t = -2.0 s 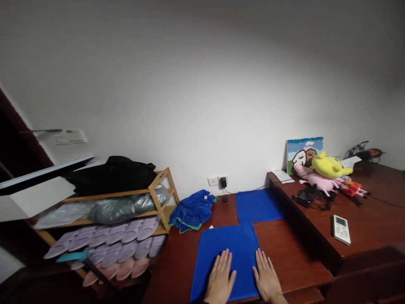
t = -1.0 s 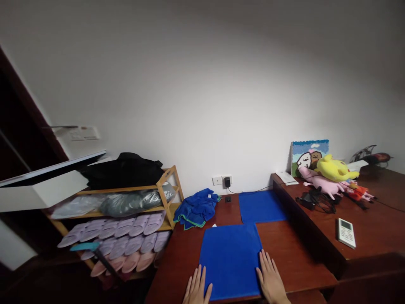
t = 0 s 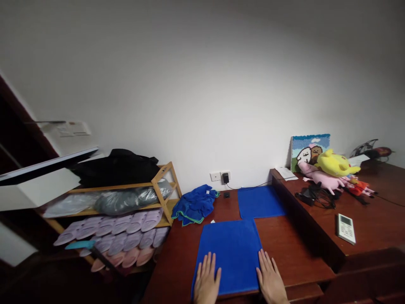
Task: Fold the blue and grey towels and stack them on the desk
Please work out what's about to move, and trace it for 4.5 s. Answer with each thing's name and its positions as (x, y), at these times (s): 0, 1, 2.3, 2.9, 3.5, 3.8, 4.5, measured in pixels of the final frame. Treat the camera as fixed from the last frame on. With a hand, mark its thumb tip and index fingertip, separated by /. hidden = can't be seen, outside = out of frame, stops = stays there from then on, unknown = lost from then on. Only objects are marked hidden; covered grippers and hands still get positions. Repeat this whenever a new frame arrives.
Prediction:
left hand: (220, 269)/(216, 254) (219, 264)/(216, 248) (210, 251)/(206, 239) (247, 243)/(247, 231) (213, 242)/(209, 232) (216, 239)/(210, 230) (219, 232)/(216, 222)
right hand: (257, 268)/(258, 252) (251, 249)/(255, 237) (248, 234)/(251, 225) (249, 238)/(250, 227) (247, 229)/(250, 220) stops

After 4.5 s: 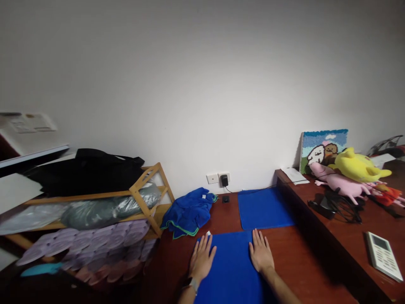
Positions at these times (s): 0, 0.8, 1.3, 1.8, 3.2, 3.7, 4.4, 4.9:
folded blue towel: (232, 269) (232, 269) (237, 281) (245, 298) (263, 209) (264, 214) stops
right hand: (250, 243)/(254, 232) (266, 300)/(259, 288) unknown

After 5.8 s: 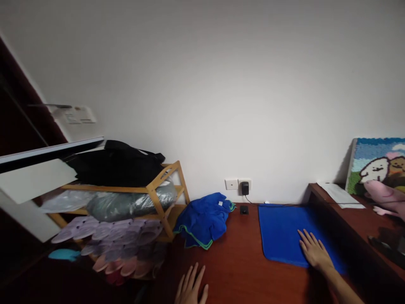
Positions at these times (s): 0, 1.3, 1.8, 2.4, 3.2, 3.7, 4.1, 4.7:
left hand: (203, 284)/(205, 265) (205, 286)/(205, 275) unknown
right hand: (302, 242)/(299, 232) (232, 185)/(233, 183) unknown

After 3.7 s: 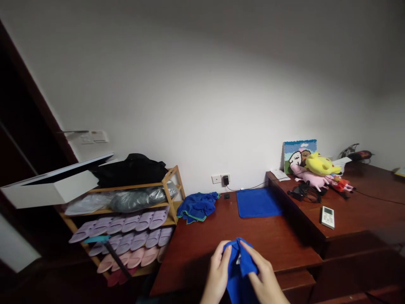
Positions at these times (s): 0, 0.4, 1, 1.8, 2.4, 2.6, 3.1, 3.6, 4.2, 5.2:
blue towel with white tag: (240, 272) (246, 273) (241, 253) (233, 242) (236, 247) stops
left hand: (231, 244)/(235, 245) (184, 228)/(181, 230) (162, 225)/(160, 228) (190, 225)/(189, 232) (197, 233)/(196, 228) (196, 238)/(193, 230) stops
right hand: (247, 270)/(240, 243) (296, 221)/(292, 224) (311, 216)/(311, 218) (275, 217)/(276, 220) (266, 229)/(266, 223) (274, 233)/(275, 225) (215, 230)/(216, 223) (269, 226)/(270, 219) (274, 227)/(275, 219) (276, 226)/(276, 219)

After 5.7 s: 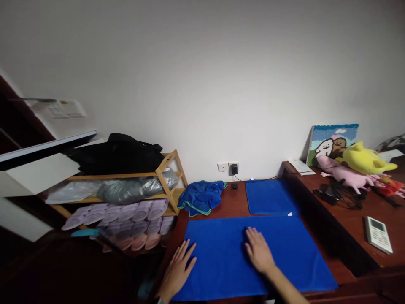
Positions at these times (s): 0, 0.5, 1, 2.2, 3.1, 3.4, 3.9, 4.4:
left hand: (193, 256)/(195, 241) (194, 269)/(194, 250) (193, 266)/(194, 250) (201, 231)/(199, 220) stops
right hand: (246, 242)/(247, 229) (279, 254)/(278, 239) (302, 251)/(304, 237) (246, 228)/(246, 218) (293, 223)/(294, 216) (277, 219)/(276, 215) (271, 227)/(272, 216) (290, 224)/(290, 215)

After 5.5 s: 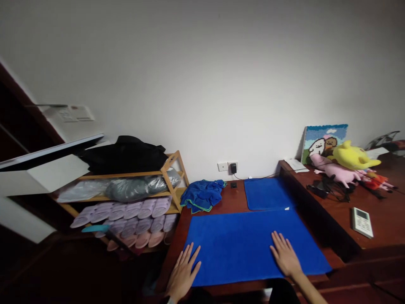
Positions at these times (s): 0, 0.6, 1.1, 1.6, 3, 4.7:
blue towel with white tag: (248, 247) (248, 247) (248, 247) (248, 247) (248, 247) (238, 245)
left hand: (199, 263)/(200, 246) (195, 260)/(197, 245) (207, 224)/(204, 216) (205, 224)/(201, 215) (203, 224)/(200, 215) unknown
right hand: (270, 247)/(271, 234) (300, 243)/(302, 230) (251, 221)/(251, 212) (289, 219)/(288, 210) (291, 218)/(293, 211) (275, 203)/(274, 203)

